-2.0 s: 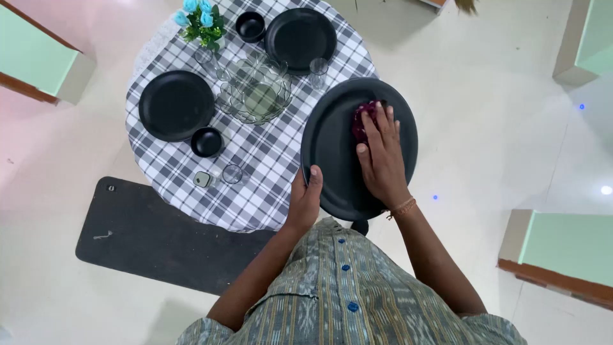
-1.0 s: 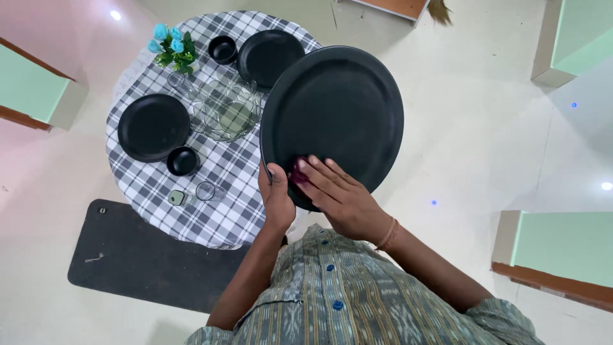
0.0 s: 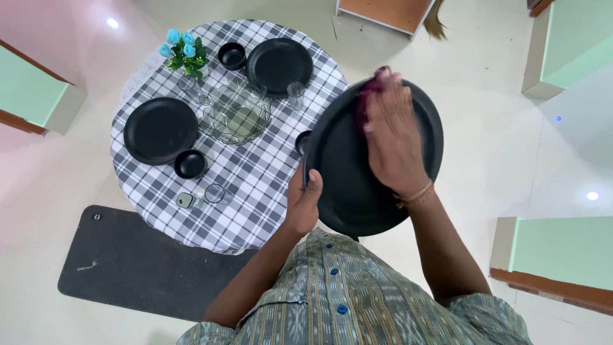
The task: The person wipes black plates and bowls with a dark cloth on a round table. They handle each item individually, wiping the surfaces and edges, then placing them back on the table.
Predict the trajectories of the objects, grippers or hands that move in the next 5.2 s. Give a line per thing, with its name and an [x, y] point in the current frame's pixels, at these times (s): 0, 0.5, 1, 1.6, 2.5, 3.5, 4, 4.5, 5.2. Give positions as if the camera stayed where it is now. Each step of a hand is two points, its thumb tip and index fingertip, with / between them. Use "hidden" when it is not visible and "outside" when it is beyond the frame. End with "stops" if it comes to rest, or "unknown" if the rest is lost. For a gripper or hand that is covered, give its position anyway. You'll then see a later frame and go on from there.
large black plate: [373, 157] [349, 144] [364, 143] [361, 143] [365, 160] [390, 126] [426, 147] [363, 160] [364, 145]
dark maroon cloth: [372, 94] [401, 83] [318, 155] [379, 102] [377, 84] [418, 129] [371, 132] [442, 114] [447, 108]
left hand: [316, 170]/[327, 158] [303, 177]/[308, 148] [313, 174]/[322, 146] [313, 175]/[325, 150] [320, 187]/[330, 151] [336, 226]/[315, 179] [373, 213]/[365, 218] [324, 169]/[330, 142] [297, 173]/[301, 158]
right hand: [372, 124]/[370, 94] [396, 104]/[395, 80] [330, 171]/[316, 162] [383, 125]/[375, 103] [362, 107]/[380, 73] [416, 123]/[405, 122] [380, 171]/[362, 157] [420, 123]/[449, 101] [426, 116]/[459, 89]

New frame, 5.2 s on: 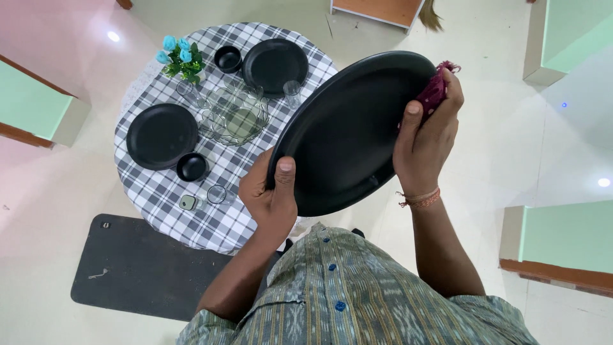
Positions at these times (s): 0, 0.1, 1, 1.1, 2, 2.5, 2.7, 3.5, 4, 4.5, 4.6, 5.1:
large black plate: [353, 133] [354, 128] [330, 97] [346, 103] [338, 118] [364, 131] [336, 122] [333, 124] [341, 155] [371, 141] [371, 135] [365, 118]
dark maroon cloth: [434, 92] [435, 96] [433, 136] [407, 121] [363, 142] [304, 162] [330, 182] [362, 181] [385, 180] [459, 127] [450, 107] [326, 163]
left hand: [288, 163]/[293, 149] [285, 166]/[291, 159] [264, 170]/[273, 153] [276, 165]/[287, 154] [266, 155]/[279, 159] [285, 153]/[298, 156] [260, 149]/[275, 154] [262, 146]/[277, 153] [261, 136]/[273, 117] [292, 146]/[301, 157] [291, 145]/[298, 158] [282, 136]/[293, 150]
right hand: [414, 101]/[446, 73] [418, 104]/[446, 81] [415, 138]/[440, 112] [399, 135]/[430, 102] [378, 154]/[358, 143] [317, 181]/[297, 162] [347, 190]/[325, 181] [334, 212]/[324, 189] [379, 185]/[385, 185] [448, 115]/[449, 103] [438, 112]/[449, 84] [339, 173]/[330, 155]

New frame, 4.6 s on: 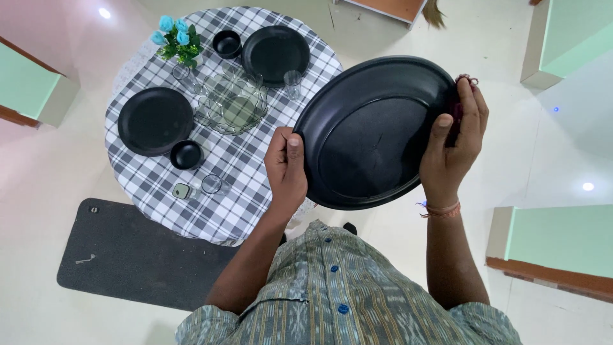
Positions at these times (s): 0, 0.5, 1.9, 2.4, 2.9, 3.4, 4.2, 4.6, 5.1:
large black plate: [375, 132] [372, 115] [364, 109] [376, 122] [382, 129] [371, 124] [335, 124] [281, 75] [272, 80]
dark maroon cloth: [458, 108] [329, 159] [392, 117] [347, 131] [311, 145] [441, 68] [376, 86] [345, 98] [301, 136]
left hand: [293, 139]/[300, 153] [285, 129]/[296, 144] [283, 129]/[293, 146] [299, 140]/[306, 156] [299, 144]/[307, 158] [307, 151]/[309, 162] [301, 172]/[306, 165] [231, 170]/[249, 169] [224, 146]/[246, 148]
right hand: [446, 113]/[459, 84] [341, 170]/[333, 152] [404, 121]/[391, 98] [371, 126]/[354, 102] [318, 178]/[301, 162] [447, 78]/[455, 41] [385, 90]/[385, 52] [344, 112]/[352, 77] [300, 164]/[283, 144]

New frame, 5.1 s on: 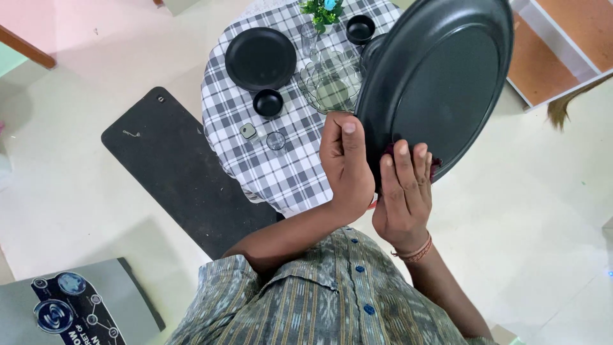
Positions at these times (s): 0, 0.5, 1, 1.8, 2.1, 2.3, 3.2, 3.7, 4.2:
large black plate: [434, 94] [428, 119] [436, 121] [458, 181] [439, 173] [467, 152] [555, 258] [398, 196] [322, 172]
dark maroon cloth: [410, 155] [419, 167] [440, 191] [480, 142] [528, 133] [516, 173] [506, 230] [443, 235] [445, 218]
left hand: [349, 124]/[361, 137] [369, 141]/[376, 153] [343, 99]/[351, 129] [401, 153]/[397, 168] [391, 166]/[384, 175] [374, 176]/[373, 172] [412, 215]/[418, 205] [334, 157]/[368, 181] [309, 188]/[308, 179]
right hand: [390, 178]/[390, 152] [384, 178]/[383, 152] [416, 202]/[409, 190] [412, 156]/[404, 133] [538, 147]/[540, 111] [551, 162]/[545, 137] [522, 242]/[516, 235] [450, 226]/[448, 225] [445, 217]/[444, 208]

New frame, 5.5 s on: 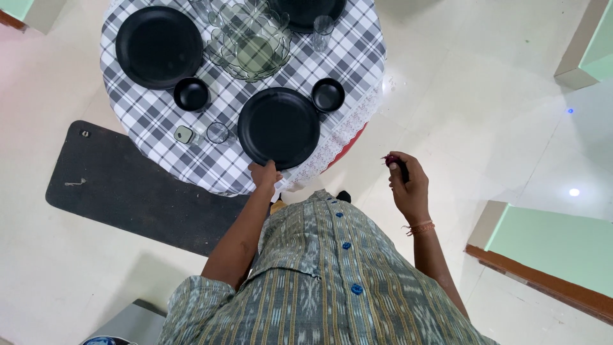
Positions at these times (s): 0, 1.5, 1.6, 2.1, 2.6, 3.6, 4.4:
dark maroon cloth: [396, 165] [441, 215] [436, 201] [373, 113] [356, 128] hidden [435, 159]
small black bowl: [328, 95] [360, 91] [368, 97] [367, 136] [366, 154] [447, 200] [509, 228]
left hand: [271, 163]/[255, 165] [352, 116]/[334, 74] [360, 122]/[343, 77] [357, 165]/[338, 105] [358, 181]/[329, 110] [384, 173]/[393, 148] [412, 236]/[432, 167]
right hand: [391, 165]/[391, 155] [438, 211]/[442, 203] [432, 199]/[435, 189] [377, 134]/[379, 104] [351, 144]/[356, 123] [386, 180]/[391, 179] [424, 171]/[428, 162]

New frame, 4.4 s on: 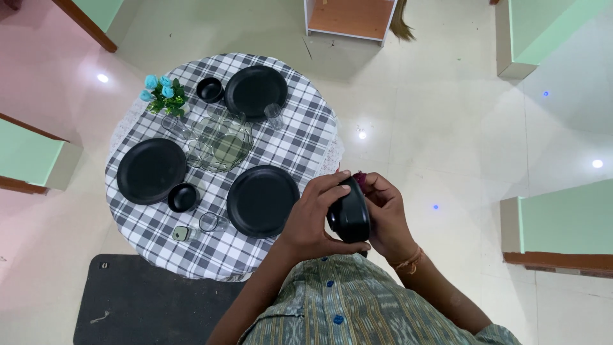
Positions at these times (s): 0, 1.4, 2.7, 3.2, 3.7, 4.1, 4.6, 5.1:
dark maroon cloth: [360, 181] hidden [354, 175] [307, 192] [337, 187] [340, 163] [334, 177] hidden
small black bowl: [349, 210] [335, 217] [349, 205] [313, 167] [303, 177] [323, 192] [337, 211] [339, 174]
left hand: [367, 252]/[349, 188] [349, 259]/[337, 184] [354, 220]/[349, 175] [291, 176]/[306, 143] [265, 164]/[313, 143] [290, 175]/[325, 163] [318, 197]/[347, 172] [306, 169]/[341, 147]
right hand: [356, 193]/[356, 186] [336, 235]/[334, 221] [371, 181]/[362, 173] [317, 202]/[312, 195] [337, 197]/[336, 182] [357, 168]/[335, 151] [349, 186]/[332, 173] [320, 212]/[312, 206]

